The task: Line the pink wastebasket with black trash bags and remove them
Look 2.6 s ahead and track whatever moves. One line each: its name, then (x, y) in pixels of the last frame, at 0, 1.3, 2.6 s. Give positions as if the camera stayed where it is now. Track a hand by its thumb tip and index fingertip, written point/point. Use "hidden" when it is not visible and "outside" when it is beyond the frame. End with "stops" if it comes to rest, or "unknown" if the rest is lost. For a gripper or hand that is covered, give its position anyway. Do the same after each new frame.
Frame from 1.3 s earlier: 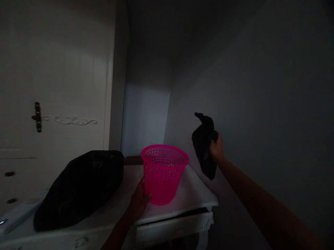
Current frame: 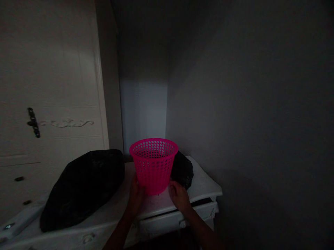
pink plastic wastebasket: (154, 167) (145, 184) (145, 184)
left hand: (143, 183)/(138, 171) (142, 182)/(137, 173) (134, 185)/(131, 173)

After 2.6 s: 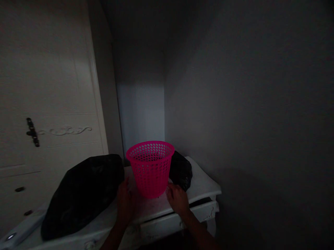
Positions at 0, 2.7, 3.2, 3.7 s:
large black trash bag: (85, 194) (148, 154) (147, 155) (145, 155)
left hand: (134, 189)/(130, 177) (137, 151)/(136, 136) (119, 157)/(117, 161) (115, 160)/(116, 160)
right hand: (170, 189)/(166, 185) (158, 141)/(158, 139) (169, 143)/(168, 144) (166, 140)/(169, 138)

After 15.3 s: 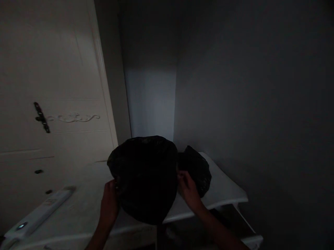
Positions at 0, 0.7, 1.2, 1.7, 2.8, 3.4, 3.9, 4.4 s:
large black trash bag: (145, 178) (154, 168) (158, 167) stops
white dresser drawer: (217, 236) (217, 236) (217, 236) (217, 236) (202, 223) (197, 222) stops
right hand: (177, 175)/(174, 173) (179, 178)/(174, 173) (180, 179)/(174, 174) (182, 183)/(178, 177) (177, 221)/(173, 207) (183, 185)/(178, 176) (184, 186)/(179, 176) unknown

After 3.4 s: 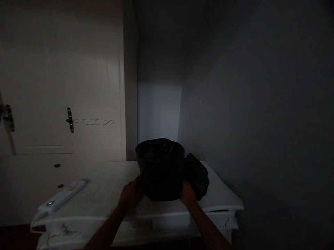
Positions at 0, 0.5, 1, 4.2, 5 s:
large black trash bag: (161, 169) (160, 168) (160, 168) (162, 164) (163, 163)
left hand: (139, 185)/(141, 177) (140, 186)/(139, 175) (140, 185)/(135, 173) unknown

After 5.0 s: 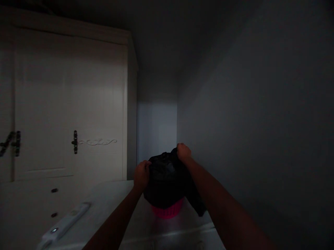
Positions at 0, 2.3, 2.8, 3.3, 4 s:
large black trash bag: (165, 179) (121, 189) (123, 186) (118, 190) (118, 190)
small black trash bag: (196, 201) (196, 201) (196, 201) (196, 191) hidden
left hand: (147, 164)/(151, 164) (103, 194)/(105, 188) (118, 191)/(118, 182) (146, 212)/(147, 199) (178, 197)/(184, 191)

